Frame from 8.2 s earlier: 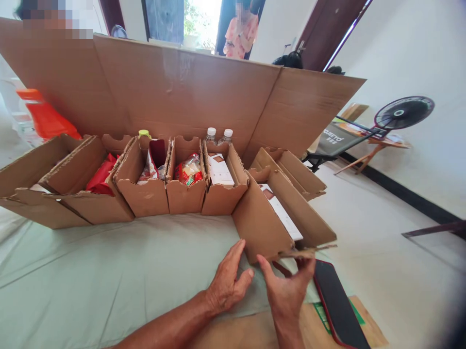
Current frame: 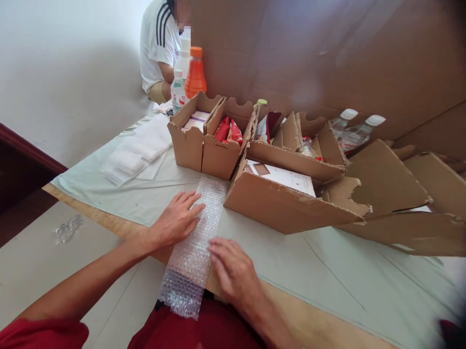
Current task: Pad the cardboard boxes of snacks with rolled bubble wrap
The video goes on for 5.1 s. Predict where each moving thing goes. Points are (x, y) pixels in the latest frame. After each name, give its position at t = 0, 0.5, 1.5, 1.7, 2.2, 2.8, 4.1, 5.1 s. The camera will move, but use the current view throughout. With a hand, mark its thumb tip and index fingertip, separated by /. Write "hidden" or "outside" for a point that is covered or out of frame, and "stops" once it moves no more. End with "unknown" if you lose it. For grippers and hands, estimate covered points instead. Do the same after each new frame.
bubble wrap strip: (195, 244) (200, 236) (198, 235) (202, 222) (202, 218) (202, 214) (195, 214) (252, 289)
left hand: (193, 218)/(204, 209) (151, 324)/(168, 315) (161, 277)/(174, 273) (180, 239)/(181, 244) (183, 230)/(187, 214) (181, 230)/(186, 220) (185, 216)/(187, 206) (233, 287)/(236, 242)
right hand: (213, 255)/(199, 250) (197, 210)/(194, 197) (196, 211)/(193, 198) (200, 210)/(195, 197) (205, 263)/(196, 248) (209, 245)/(204, 233) (201, 230)/(195, 217) (291, 291)/(284, 278)

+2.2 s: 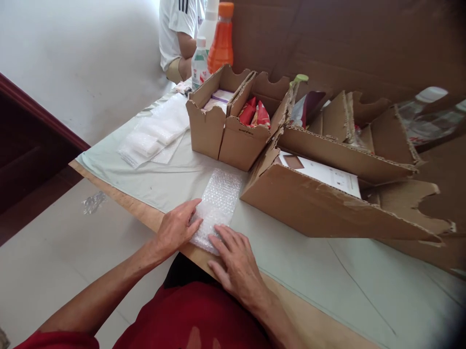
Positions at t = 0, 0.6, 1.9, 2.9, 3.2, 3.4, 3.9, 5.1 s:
cardboard box with white carton: (331, 194) (331, 194) (331, 194) (331, 194) (331, 194) (331, 194) (331, 194) (293, 179)
bubble wrap strip: (216, 208) (216, 205) (208, 204) (266, 291) (436, 205) (406, 209) (362, 207) outside
left hand: (196, 219)/(201, 203) (193, 219)/(199, 210) (199, 205)/(201, 195) (246, 286)/(255, 241) (242, 255)/(252, 242) (242, 256)/(253, 249) (240, 256)/(254, 250) (240, 202)/(223, 171)
right hand: (216, 255)/(208, 239) (223, 239)/(218, 226) (215, 221)/(209, 207) (321, 311)/(315, 296) outside outside (388, 201)/(378, 204) (351, 250)/(377, 210)

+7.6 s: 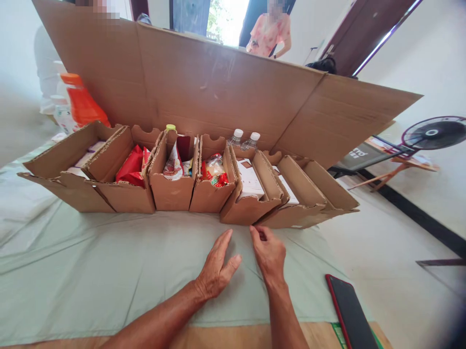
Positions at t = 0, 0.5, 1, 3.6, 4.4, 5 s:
cardboard box with rice cracker packet: (213, 176) (214, 180) (250, 275) (211, 228) stops
bubble wrap strip: hidden hidden hidden (104, 312) (188, 327) (195, 306)
left hand: (239, 256)/(233, 231) (223, 255)/(219, 237) (157, 297)/(150, 267) (69, 323)/(94, 292) (165, 307)/(167, 313) (124, 292)/(137, 283)
right hand: (253, 223)/(251, 229) (216, 200)/(212, 202) outside/(318, 335) (218, 320)/(225, 282) (227, 319)/(218, 317) (268, 289)/(265, 284)

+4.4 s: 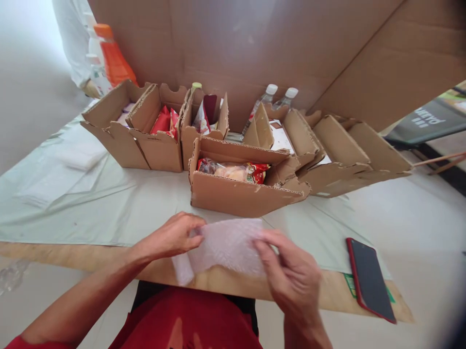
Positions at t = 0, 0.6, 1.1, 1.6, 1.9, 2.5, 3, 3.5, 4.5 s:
bubble wrap strip: (222, 247) (223, 242) (226, 239) (231, 241) (225, 244) (145, 283) (156, 220) (164, 212) (156, 223)
left hand: (201, 237)/(202, 242) (167, 226)/(175, 223) (184, 237)/(193, 236) (178, 230)/(184, 224) (177, 229)/(176, 232) (133, 277)/(137, 255) (130, 269)/(140, 252) (143, 236)/(146, 223) (144, 254)/(147, 241)
right hand: (259, 240)/(251, 238) (291, 238)/(286, 236) (198, 245)/(192, 231) (290, 240)/(288, 227) (280, 235)/(276, 237) (138, 222)/(134, 224) (189, 270)/(171, 241) (179, 244)/(176, 229) (170, 249)/(161, 247)

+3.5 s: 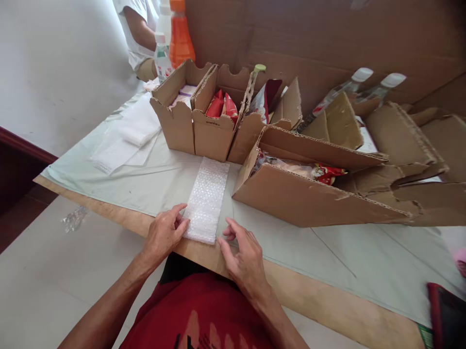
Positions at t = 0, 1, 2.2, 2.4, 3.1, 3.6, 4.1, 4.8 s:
cardboard box with rice cracker packet: (309, 184) (309, 184) (309, 184) (309, 184) (309, 184) (319, 184) (333, 175) (239, 190)
bubble wrap strip: (207, 201) (202, 210) (204, 219) (200, 231) (276, 216) (342, 203) (358, 196) (358, 196)
left hand: (184, 218)/(187, 207) (188, 236)/(191, 225) (186, 233)/(187, 225) (198, 239)/(202, 228) (255, 217)/(279, 195) (270, 192)/(290, 196) (256, 190)/(267, 154) (218, 207)/(204, 187)
right hand: (222, 236)/(221, 220) (212, 238)/(204, 234) (213, 228)/(209, 219) (213, 240)/(208, 232) unknown

